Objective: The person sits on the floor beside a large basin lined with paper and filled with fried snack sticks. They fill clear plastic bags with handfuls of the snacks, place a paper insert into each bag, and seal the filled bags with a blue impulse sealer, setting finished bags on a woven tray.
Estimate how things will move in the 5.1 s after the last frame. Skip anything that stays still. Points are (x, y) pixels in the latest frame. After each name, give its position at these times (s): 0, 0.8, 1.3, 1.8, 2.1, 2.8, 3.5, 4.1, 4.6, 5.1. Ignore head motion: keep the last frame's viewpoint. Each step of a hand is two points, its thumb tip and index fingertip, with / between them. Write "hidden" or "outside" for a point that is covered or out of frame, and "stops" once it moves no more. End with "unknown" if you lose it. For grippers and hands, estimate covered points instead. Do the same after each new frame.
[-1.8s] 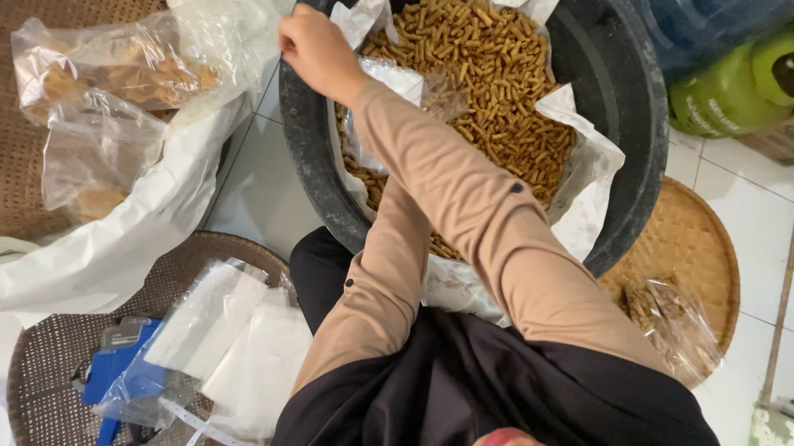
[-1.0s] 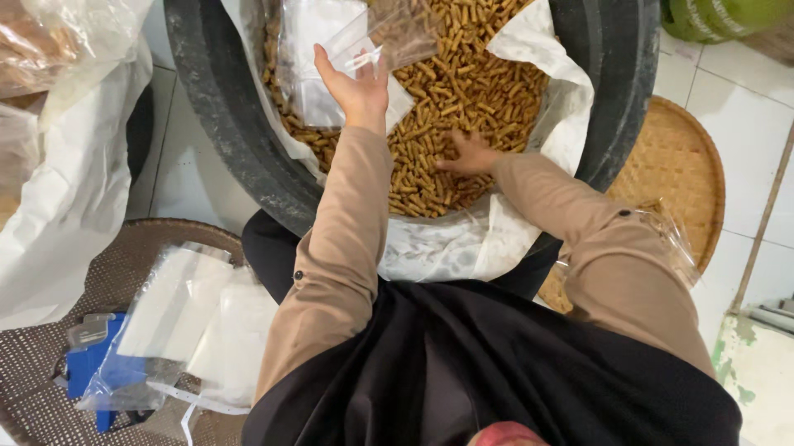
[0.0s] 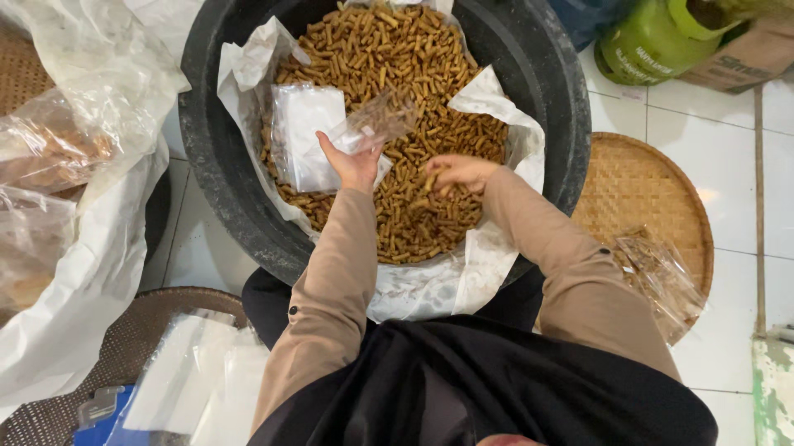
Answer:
clear plastic snack bag: (376, 123) (375, 116) (383, 117) (383, 119) (379, 118) (369, 125) (370, 122) (501, 137) (658, 264) (661, 277)
left hand: (312, 128)/(347, 116) (316, 131)/(347, 122) (319, 134)/(351, 122) (318, 134)/(352, 116) (311, 136)/(342, 117) (317, 112)/(338, 102) (337, 121)/(351, 109) (453, 194)/(454, 179) (348, 196)/(343, 164) (345, 177)/(345, 171)
right hand: (431, 189)/(421, 179) (421, 135)/(430, 130) (443, 255)/(432, 241) (433, 124)/(427, 113) (414, 90)/(410, 76) (429, 261)/(413, 256) (391, 136)/(365, 113) (508, 186)/(526, 144) (632, 268)/(653, 246) (560, 362)/(563, 333)

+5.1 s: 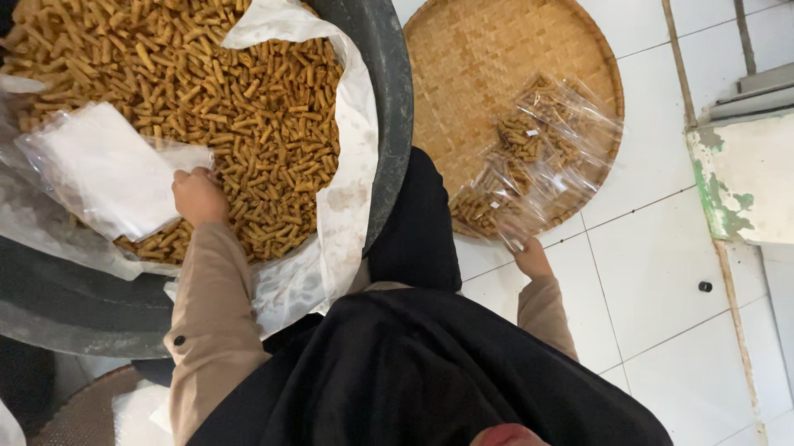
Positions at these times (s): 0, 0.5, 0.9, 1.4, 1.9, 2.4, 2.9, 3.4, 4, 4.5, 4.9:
clear plastic snack bag: hidden (137, 145) (110, 103) (103, 103) (129, 83) (210, 61) (206, 140) (187, 115) (199, 103) (198, 100) (198, 93)
left hand: (207, 178)/(203, 172) (158, 120)/(145, 122) (134, 108)/(116, 91) (140, 101)/(122, 104) (177, 111)/(129, 84) (192, 109)/(151, 92) (149, 110)/(155, 100) (87, 151)/(124, 148) (112, 148)/(153, 140) (124, 142)/(174, 115) (131, 143)/(169, 106)
right hand: (508, 247)/(501, 220) (538, 180)/(550, 168) (212, 171)/(171, 155) (185, 123)/(140, 106) (188, 124)/(129, 96) (196, 74)/(179, 36) (193, 163)/(146, 131) (275, 36)/(289, 2) (273, 102)/(276, 50) (271, 115)/(263, 97) (155, 39)/(151, 11)

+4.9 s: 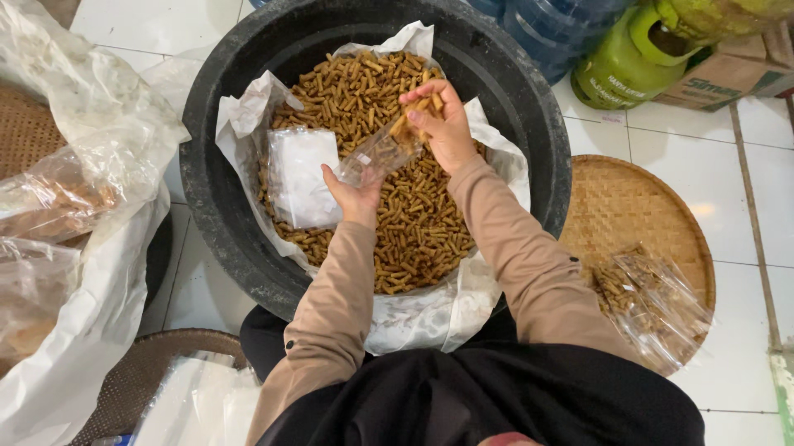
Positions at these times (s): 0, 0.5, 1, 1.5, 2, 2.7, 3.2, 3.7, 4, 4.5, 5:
clear plastic snack bag: (380, 151) (376, 151) (379, 149) (375, 145) (376, 148) (373, 145) (415, 177) (599, 188) (663, 308) (633, 312) hidden
left hand: (320, 164)/(351, 152) (320, 168)/(350, 149) (320, 165)/(351, 148) (317, 165)/(347, 145) (316, 171)/(344, 155) (315, 153)/(342, 128) (409, 165)/(415, 168) (382, 197)/(357, 174) (346, 216)/(323, 185) (358, 218)/(333, 185) (331, 184)/(328, 181)
right hand: (415, 110)/(422, 95) (458, 87)/(425, 109) (397, 226)/(396, 188) (421, 173)/(419, 161) (424, 95)/(416, 91) (414, 187)/(399, 160) (441, 180)/(438, 158) (582, 236)/(617, 200) (643, 336)/(680, 313) (619, 349)/(620, 332) (546, 173)/(550, 156)

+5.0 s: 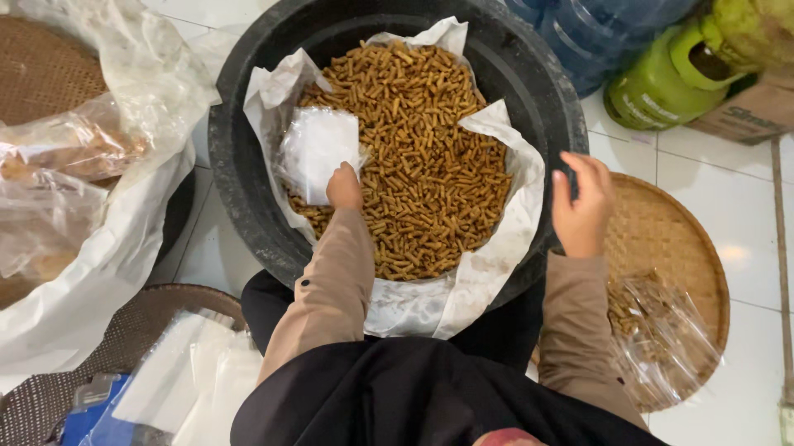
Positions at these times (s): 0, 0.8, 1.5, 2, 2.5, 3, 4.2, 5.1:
clear plastic snack bag: (323, 149) (386, 120) (450, 112) (421, 153) (345, 137) (376, 132) (409, 134) (401, 143)
left hand: (349, 169)/(347, 166) (399, 138)/(383, 121) (447, 180)/(448, 142) (430, 149)/(403, 130) (295, 128)/(284, 131) (314, 138)/(334, 141) (355, 148)/(374, 145) (338, 137)/(372, 122)
right hand: (560, 179)/(566, 162) (421, 154)/(410, 128) (448, 126)/(455, 89) (417, 123)/(413, 116) (399, 201)/(395, 186) (409, 274)/(391, 240) (476, 90)/(439, 85) (438, 277)/(417, 253)

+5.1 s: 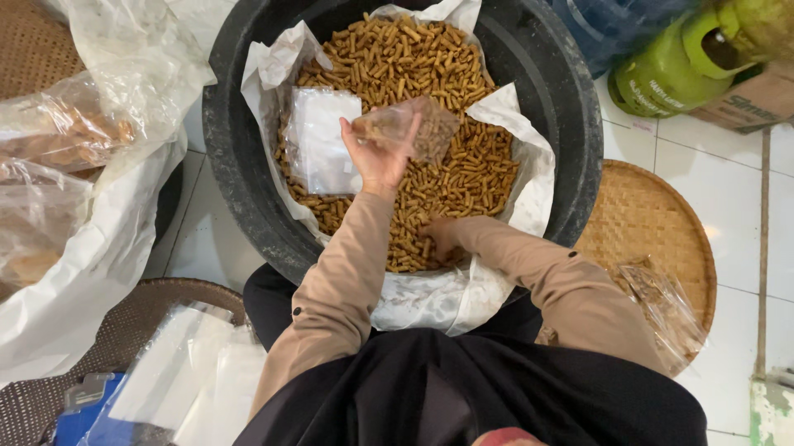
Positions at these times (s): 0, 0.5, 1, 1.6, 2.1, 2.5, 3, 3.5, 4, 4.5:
clear plastic snack bag: (407, 128) (400, 117) (406, 120) (411, 118) (398, 124) (394, 128) (404, 121) (394, 109) (400, 116) (401, 123)
left hand: (341, 120)/(375, 103) (340, 133)/(364, 121) (346, 136)/(371, 121) (343, 133)/(375, 114) (354, 111)/(368, 110) (348, 115)/(365, 108) (355, 128)/(369, 111) (367, 113)/(371, 108) (364, 119)/(382, 114) (362, 116)/(373, 110)
right hand: (440, 265)/(418, 240) (470, 114)/(478, 105) (457, 75)/(467, 57) (517, 84)/(460, 93) (416, 256)/(412, 223) (440, 201)/(428, 192) (437, 91)/(435, 59) (424, 193)/(429, 184) (412, 137)/(414, 128) (451, 117)/(451, 96)

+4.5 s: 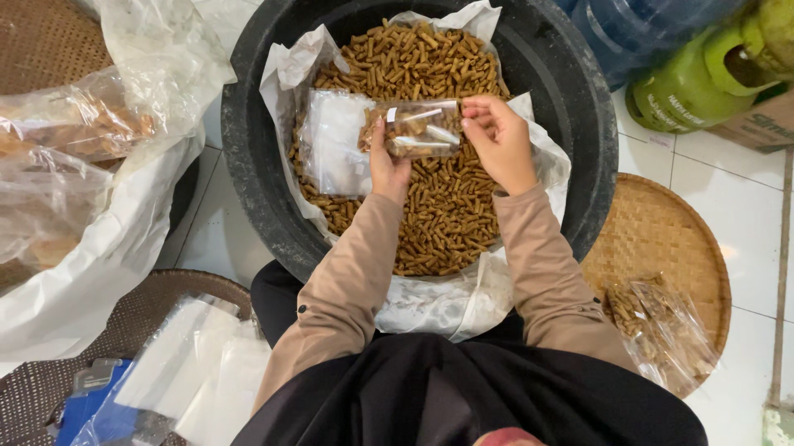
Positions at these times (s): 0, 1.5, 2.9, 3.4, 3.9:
clear plastic snack bag: (414, 128) (428, 130) (643, 332) (622, 331) hidden
left hand: (377, 119)/(387, 114) (397, 135)/(414, 127) (366, 192)/(339, 156) (362, 186)/(343, 157) (363, 137)/(359, 142)
right hand: (464, 123)/(466, 103) (456, 132)/(440, 109) (588, 316)/(608, 296) (621, 326)/(622, 327) (575, 176)/(582, 158)

